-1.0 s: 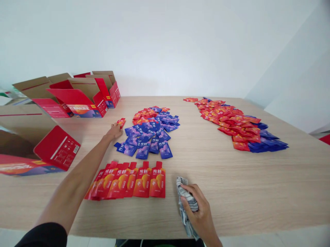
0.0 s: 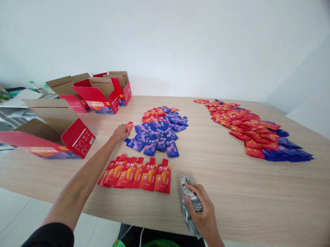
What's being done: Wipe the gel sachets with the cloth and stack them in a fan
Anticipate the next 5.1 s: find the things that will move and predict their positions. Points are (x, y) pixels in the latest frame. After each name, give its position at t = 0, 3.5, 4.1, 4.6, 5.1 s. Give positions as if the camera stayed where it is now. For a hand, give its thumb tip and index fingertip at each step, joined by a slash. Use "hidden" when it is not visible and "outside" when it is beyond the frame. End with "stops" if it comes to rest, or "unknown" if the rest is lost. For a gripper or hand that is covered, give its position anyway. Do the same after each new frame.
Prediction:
grey striped cloth: (190, 203) (190, 203) (167, 205) stops
red gel sachet: (128, 127) (104, 135) (154, 187) (156, 185) (156, 194)
left hand: (130, 132)/(128, 128) (102, 131)/(106, 132) (150, 185)/(156, 186) (151, 180)/(154, 183) (148, 176)/(154, 182)
right hand: (187, 193)/(184, 186) (186, 193)/(183, 186) (162, 200)/(160, 191) (162, 201)/(160, 192) (158, 213)/(161, 193)

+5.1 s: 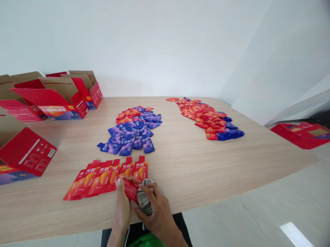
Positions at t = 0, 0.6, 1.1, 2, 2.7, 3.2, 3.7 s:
grey striped cloth: (145, 199) (160, 195) (152, 192) (166, 188) (163, 157) (163, 154) hidden
red gel sachet: (131, 191) (136, 188) (146, 184) (106, 173) (114, 173) (114, 176) (114, 176)
left hand: (121, 175)/(130, 180) (137, 183)/(139, 177) (143, 198)/(146, 186) (111, 171)/(112, 164) (119, 175)/(117, 168) (138, 185)/(143, 173) (142, 184)/(144, 174)
right hand: (137, 209)/(137, 189) (156, 190)/(154, 182) (147, 190)/(144, 182) (164, 179)/(161, 175) (150, 148)/(156, 148) (150, 148)/(153, 147) unknown

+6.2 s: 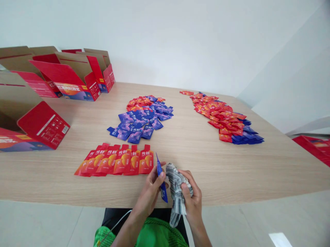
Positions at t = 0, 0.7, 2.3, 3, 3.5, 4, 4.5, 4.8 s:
grey striped cloth: (177, 190) (176, 184) (197, 196) (203, 171) (157, 140) (163, 127) (190, 145) (181, 167)
blue gel sachet: (162, 180) (169, 169) (175, 167) (176, 161) (176, 165) (175, 164) (178, 160) (178, 160)
blue gel sachet: (147, 133) (147, 133) (147, 133) (147, 133) (147, 132) (149, 127) (167, 146) (159, 171)
left hand: (163, 172)/(164, 164) (169, 178)/(173, 175) (174, 172)/(169, 160) (172, 180)/(177, 167) (172, 182)/(177, 167) (172, 181)/(176, 166) (155, 157)/(169, 154) (152, 164)/(165, 155)
right hand: (181, 182)/(176, 173) (172, 181)/(169, 171) (180, 169)/(178, 176) (190, 151)/(191, 153) (147, 139)/(150, 134) (153, 130)/(152, 130) (182, 151)/(178, 153) (172, 181)/(169, 182)

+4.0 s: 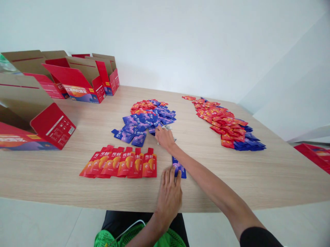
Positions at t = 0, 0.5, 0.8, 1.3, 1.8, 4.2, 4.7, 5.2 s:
grey striped cloth: (166, 130) (194, 150) (185, 171) (196, 174) (196, 176) (173, 187) (195, 184) (180, 183)
blue gel sachet: (179, 168) (185, 164) (185, 164) (179, 165) (179, 166) (179, 164) (177, 165) (164, 167)
blue gel sachet: (153, 130) (173, 150) (167, 175) (158, 177) (156, 175) (161, 178) (164, 177) hidden
left hand: (175, 186)/(179, 170) (160, 160)/(173, 158) (158, 167)/(169, 159) (153, 167)/(164, 170) (149, 165)/(159, 163) (157, 175)/(160, 168) (160, 167)/(169, 169) unknown
right hand: (157, 133)/(156, 133) (186, 156)/(182, 157) (177, 185)/(173, 185) (182, 178)/(178, 170) (186, 177)/(180, 171) (168, 181)/(165, 180) (180, 166)/(185, 168) (167, 167)/(171, 170)

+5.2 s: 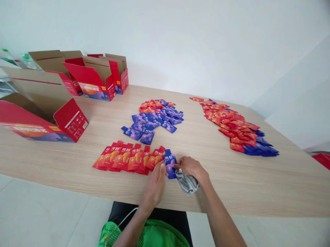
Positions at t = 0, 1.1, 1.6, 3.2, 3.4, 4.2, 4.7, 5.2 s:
grey striped cloth: (187, 183) (183, 180) (183, 180) (182, 185) (198, 182) (180, 192) (182, 201) (195, 210)
blue gel sachet: hidden hidden (153, 176) (170, 179) (174, 199) (170, 174) (168, 179) (177, 173)
right hand: (174, 166)/(178, 169) (169, 165)/(175, 169) (166, 165)/(176, 171) (183, 180)/(183, 170) (203, 184)/(203, 174) (177, 197)/(171, 184) (177, 202)/(169, 188) (182, 187)/(179, 189)

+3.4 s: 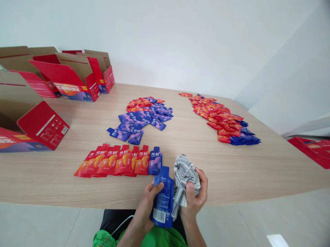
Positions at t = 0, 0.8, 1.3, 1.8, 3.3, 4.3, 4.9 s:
grey striped cloth: (185, 179) (168, 192) (170, 201) (184, 207) (197, 173) (193, 173) (193, 172)
blue gel sachet: (163, 199) (159, 174) (157, 179) (166, 172) (169, 162) stops
left hand: (166, 181)/(164, 182) (154, 174)/(162, 172) (152, 172)/(158, 170) (172, 173)/(162, 159) (165, 172)/(169, 164) (164, 173)/(169, 167) (125, 172)/(132, 164)
right hand: (189, 181)/(190, 171) (165, 196)/(158, 184) (166, 202)/(157, 189) (170, 186)/(168, 187) (178, 161)/(176, 160) (172, 162)/(172, 160) (173, 161)/(172, 159)

